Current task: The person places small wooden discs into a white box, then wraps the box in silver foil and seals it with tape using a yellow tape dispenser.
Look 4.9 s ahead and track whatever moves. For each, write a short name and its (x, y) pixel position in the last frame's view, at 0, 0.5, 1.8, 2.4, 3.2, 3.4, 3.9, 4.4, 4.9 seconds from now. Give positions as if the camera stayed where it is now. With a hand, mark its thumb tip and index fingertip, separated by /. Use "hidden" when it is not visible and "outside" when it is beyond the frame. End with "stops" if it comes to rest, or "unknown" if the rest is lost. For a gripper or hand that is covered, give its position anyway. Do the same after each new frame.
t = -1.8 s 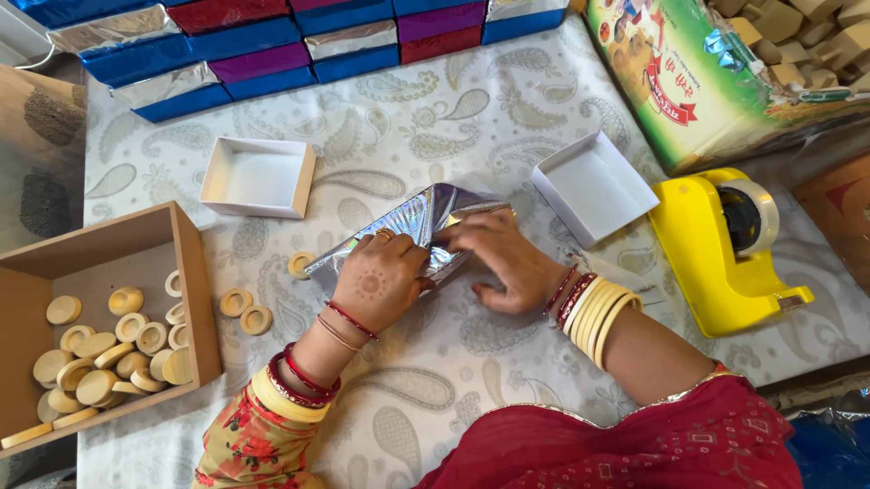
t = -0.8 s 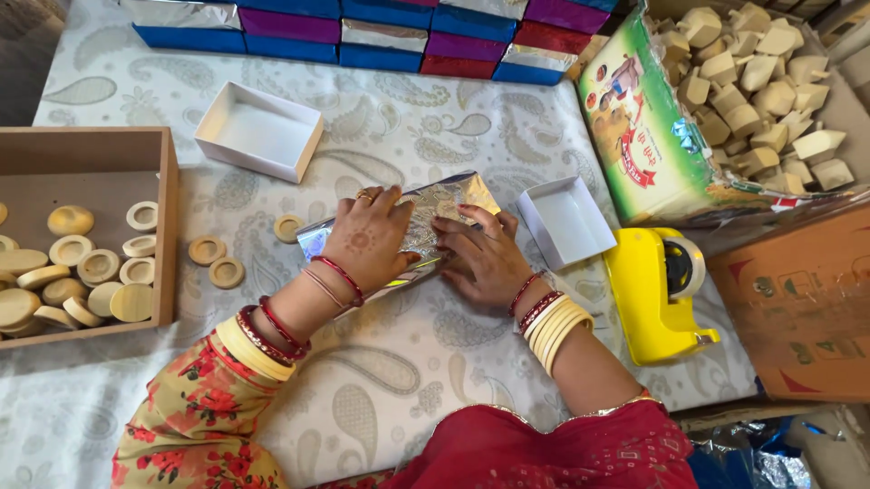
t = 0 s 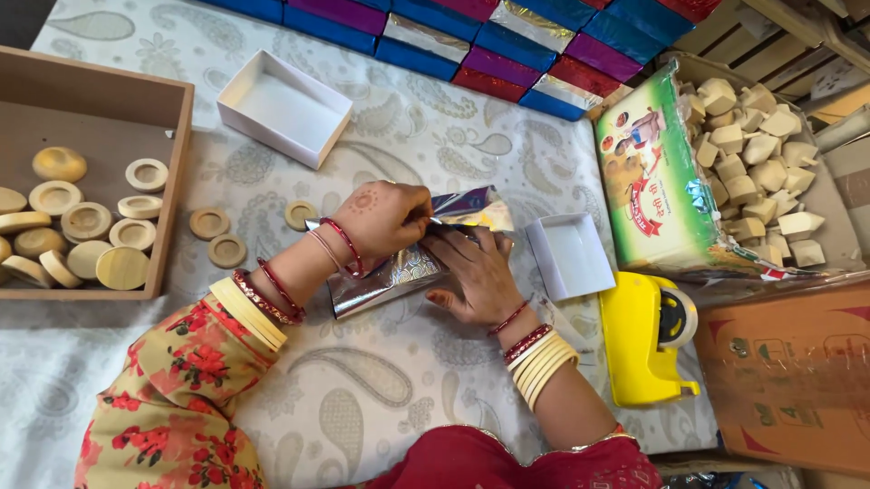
box wrapped in silver foil: (411, 250) (419, 241) (419, 237) (419, 233) (431, 229) (432, 229) (431, 231) stops
piece of clear tape: hidden hidden hidden hidden hidden hidden (705, 375) (693, 390) (682, 391)
left hand: (423, 223)/(422, 216) (422, 255)/(427, 243) (437, 277)/(442, 247) (438, 262)/(438, 257) (439, 285)/(435, 259) (436, 285)/(431, 262) (434, 284)/(431, 263) (432, 276)/(429, 259) (435, 275)/(436, 259)
right hand: (423, 297)/(427, 238) (450, 289)/(455, 225) (454, 276)/(455, 257) (705, 342)/(707, 342) (682, 362)/(672, 362) (679, 368)/(671, 368) (706, 385)/(708, 376) (691, 400)/(731, 391) (676, 397)/(708, 384)

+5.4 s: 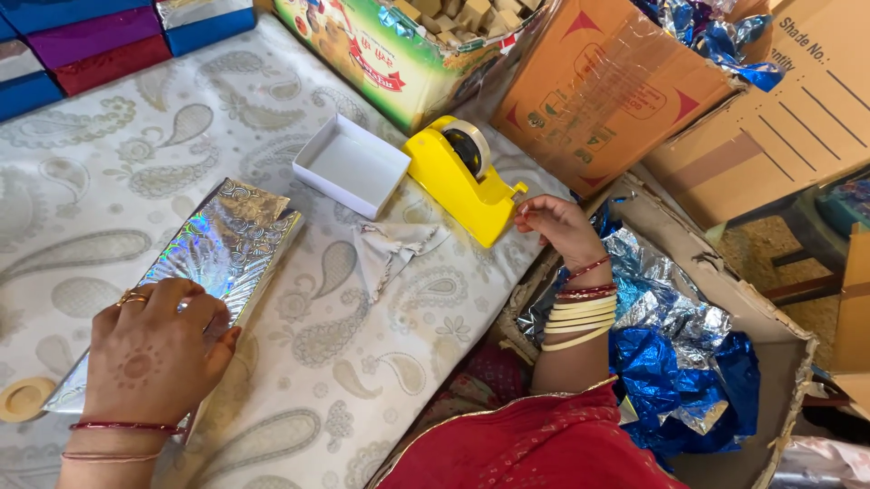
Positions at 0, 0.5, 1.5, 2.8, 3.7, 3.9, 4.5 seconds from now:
box wrapped in silver foil: (183, 304) (185, 301) (183, 305) (179, 301) (197, 286) stops
piece of clear tape: (518, 206) (520, 208) (516, 205) (239, 270) (252, 259) (245, 266) (233, 248)
right hand: (528, 216)/(523, 214) (529, 209)/(525, 208) (526, 205)/(520, 206) (245, 273)/(249, 267) (263, 277)/(268, 260) (259, 280)/(258, 273) (261, 280)/(260, 268)

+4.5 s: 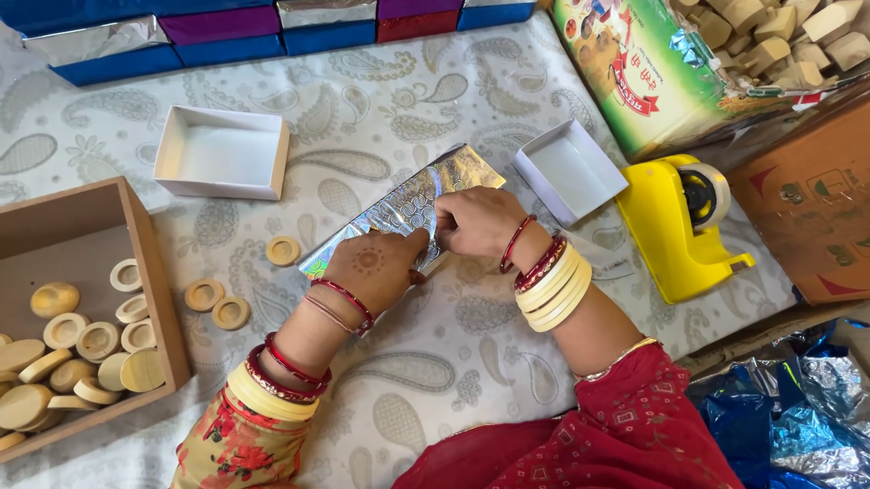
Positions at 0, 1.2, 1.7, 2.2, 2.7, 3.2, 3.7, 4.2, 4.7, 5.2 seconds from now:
box wrapped in silver foil: (402, 220) (405, 229) (403, 230) (403, 229) (405, 228) (406, 226) (404, 226) (404, 216) (400, 199) (405, 189)
left hand: (421, 275)/(410, 254) (422, 284)/(424, 249) (421, 285)/(421, 251) (421, 286)/(422, 254) (421, 285)/(419, 259) (409, 298)/(413, 271) (385, 288)/(388, 255) (413, 277)/(390, 178) (405, 259)/(366, 170) (404, 249)/(344, 160)
right hand: (445, 240)/(448, 229) (459, 235)/(453, 227) (449, 234)/(454, 229) (456, 246)/(468, 238) (481, 243)/(463, 245) (477, 241)/(447, 242) (477, 206)/(475, 187) (492, 192)/(477, 174) (467, 250)/(457, 245) (433, 233)/(429, 237)

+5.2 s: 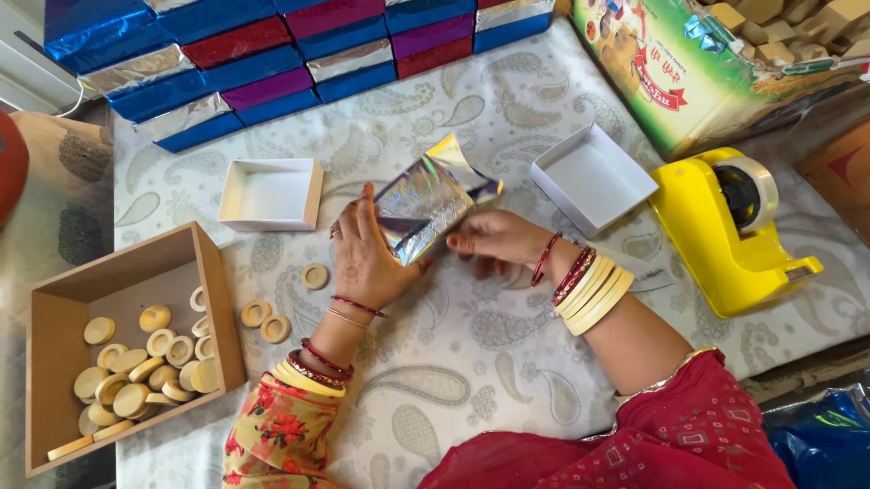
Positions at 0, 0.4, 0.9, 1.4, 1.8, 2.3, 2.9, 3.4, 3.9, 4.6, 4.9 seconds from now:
box wrapped in silver foil: (426, 204) (453, 188) (461, 190) (449, 220) (443, 229) (446, 233) (449, 244) (444, 247) stops
left hand: (429, 259)/(365, 183) (459, 270)/(377, 189) (430, 255)/(421, 230) (435, 272)/(415, 235) (421, 256)/(402, 213) (418, 239)/(405, 226) (431, 239)/(419, 221) (429, 243)/(419, 230) (435, 246)/(420, 231) (428, 236)/(414, 236) (381, 248)/(399, 207)
right hand: (453, 243)/(456, 247) (468, 203)/(456, 193) (489, 195)/(474, 175) (478, 241)/(466, 215) (474, 254)/(459, 213) (465, 247)/(459, 209) (469, 220)/(475, 221) (491, 210)/(464, 190) (458, 237)/(446, 212) (472, 248)/(446, 220) (462, 243)/(447, 226)

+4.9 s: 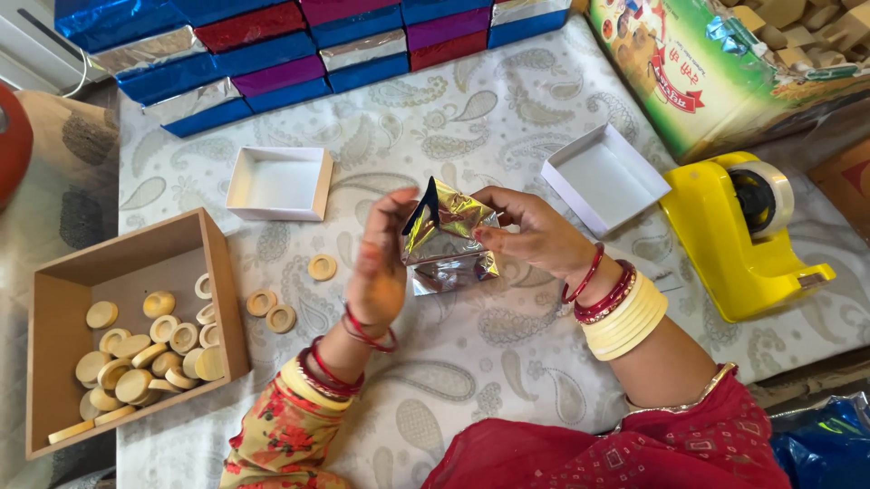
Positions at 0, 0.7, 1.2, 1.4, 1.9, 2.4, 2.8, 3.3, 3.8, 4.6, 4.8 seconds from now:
left hand: (395, 237)/(413, 196) (423, 243)/(422, 218) (431, 241)/(429, 210) (426, 237)/(442, 209) (401, 220)/(423, 199) (449, 265)/(443, 256) (385, 215)/(391, 202) (416, 241)/(425, 224) (439, 246)/(437, 223) (447, 256)/(444, 232) (448, 255)/(442, 233)
right hand: (475, 235)/(460, 217) (476, 232)/(458, 207) (477, 237)/(459, 213) (474, 236)/(456, 217) (468, 219)/(460, 220) (468, 219)/(460, 219) (464, 221)/(457, 219) (465, 223)/(456, 222) (467, 236)/(461, 209) (475, 211)/(464, 205) (485, 215)/(470, 183)

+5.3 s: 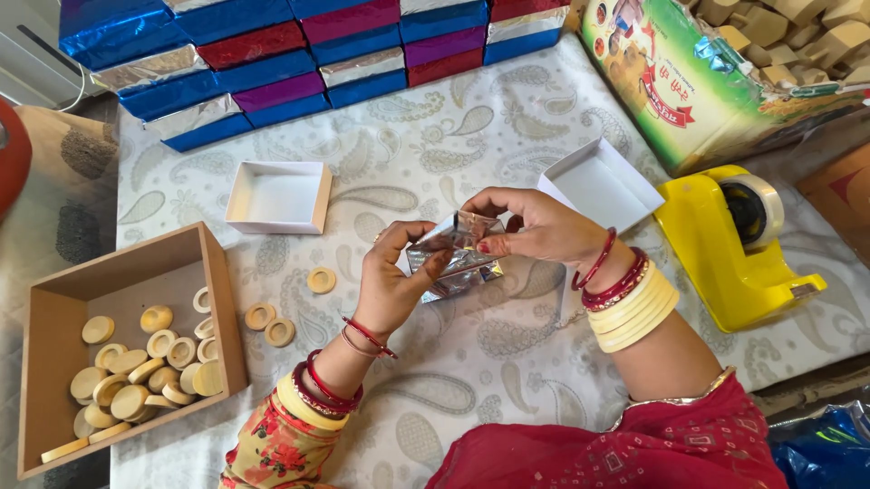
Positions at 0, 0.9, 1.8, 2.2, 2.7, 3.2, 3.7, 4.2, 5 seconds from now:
box wrapped in silver foil: (455, 255) (452, 255) (452, 250) (444, 245) (444, 237) (449, 240) (454, 235) (448, 230) (448, 229)
left hand: (445, 255)/(437, 231) (446, 280)/(451, 255) (448, 268)/(442, 245) (444, 251)/(416, 221) (440, 247)/(406, 203) (449, 249)/(421, 208) (450, 251)/(421, 216) (443, 246)/(415, 216) (445, 244)/(414, 215)
right hand: (481, 251)/(460, 219) (489, 244)/(474, 237) (476, 248)/(456, 201) (466, 265)/(448, 196) (465, 243)/(451, 174) outside (833, 259)/(839, 259) outside (857, 297)/outside

